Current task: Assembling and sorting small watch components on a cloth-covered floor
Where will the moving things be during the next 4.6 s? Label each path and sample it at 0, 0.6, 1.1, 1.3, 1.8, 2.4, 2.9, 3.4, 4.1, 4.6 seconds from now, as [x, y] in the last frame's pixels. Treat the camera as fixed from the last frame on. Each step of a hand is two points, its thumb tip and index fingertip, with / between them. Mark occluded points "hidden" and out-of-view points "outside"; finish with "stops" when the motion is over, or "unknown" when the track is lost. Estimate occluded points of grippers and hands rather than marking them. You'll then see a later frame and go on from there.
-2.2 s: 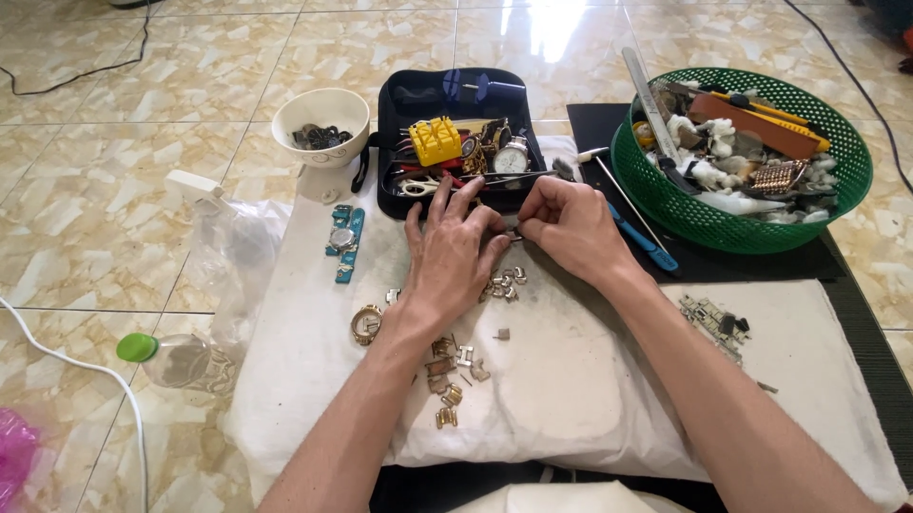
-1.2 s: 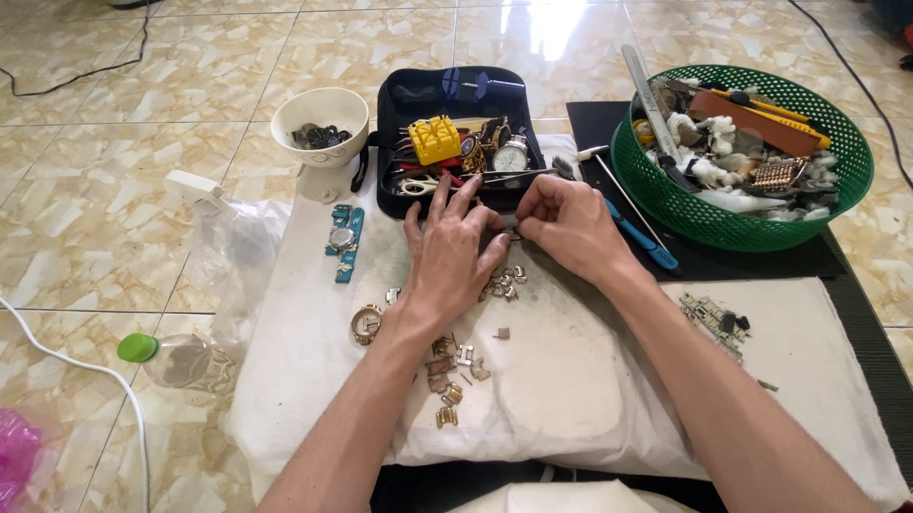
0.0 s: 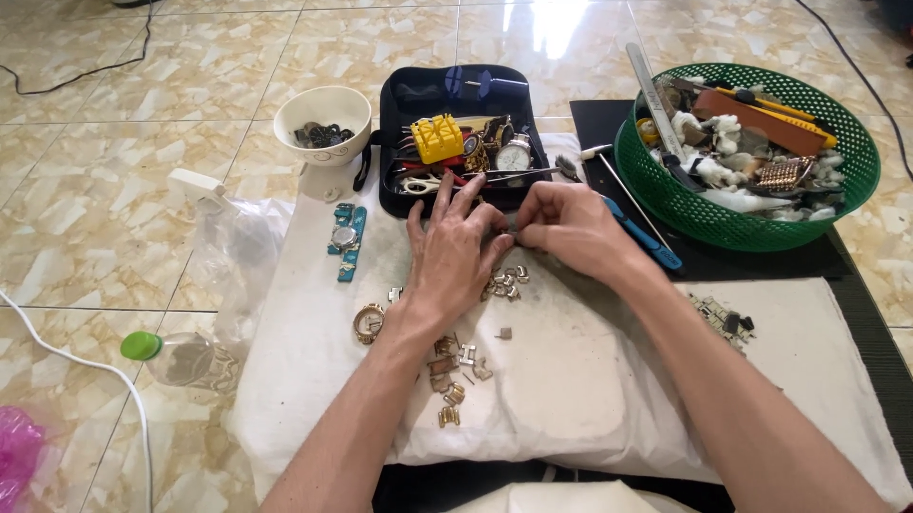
right hand: [526, 239]/[517, 228] [525, 231]/[516, 223] [528, 225]/[519, 213] [528, 223]/[514, 213] [527, 227]/[515, 217] [529, 214]/[523, 202] [529, 218]/[520, 208] [528, 218]/[519, 206] [518, 229]/[510, 217] [519, 230]/[509, 219]

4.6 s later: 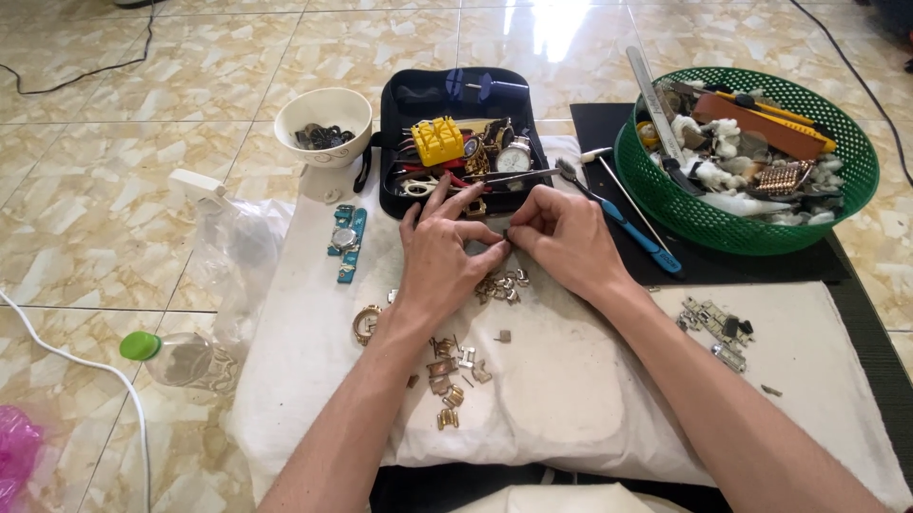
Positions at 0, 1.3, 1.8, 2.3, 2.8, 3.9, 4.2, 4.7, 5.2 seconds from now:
right hand: [518, 232]/[509, 221] [520, 226]/[514, 218] [519, 225]/[514, 215] [525, 219]/[518, 208] [530, 218]/[524, 209] [520, 235]/[512, 225] [522, 233]/[512, 223] [531, 214]/[527, 202] [533, 215]/[514, 205]

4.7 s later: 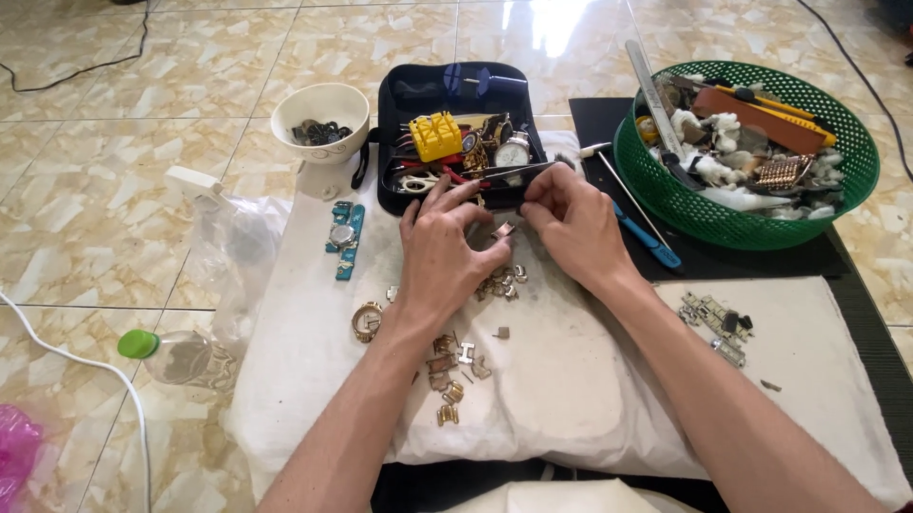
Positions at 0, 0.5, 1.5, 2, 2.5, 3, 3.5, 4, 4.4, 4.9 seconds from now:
right hand: [530, 210]/[526, 197] [532, 210]/[513, 200] [529, 220]/[520, 210] [525, 214]/[514, 206] [531, 209]/[520, 200] [525, 214]/[515, 209] [524, 214]/[513, 204] [525, 213]/[514, 203] [520, 219]/[509, 207] [523, 208]/[514, 196]

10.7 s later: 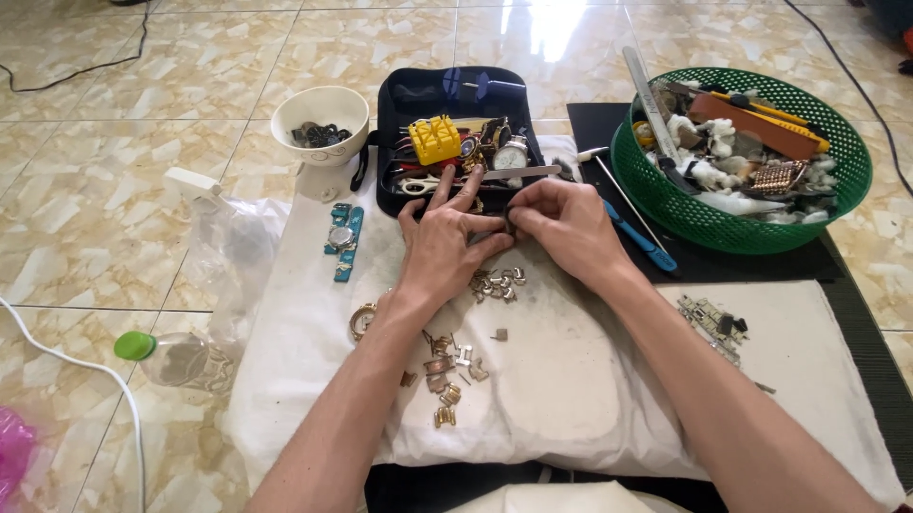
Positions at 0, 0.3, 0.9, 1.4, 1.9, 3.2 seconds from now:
small dark polishing wad: [509, 215] [511, 216] [511, 218] [509, 212] [508, 218] [525, 205]
right hand: [517, 214]/[506, 204] [517, 215]/[508, 207] [518, 217]/[507, 207] [518, 213]/[507, 204] [517, 218]/[502, 207] [531, 201]/[525, 191]

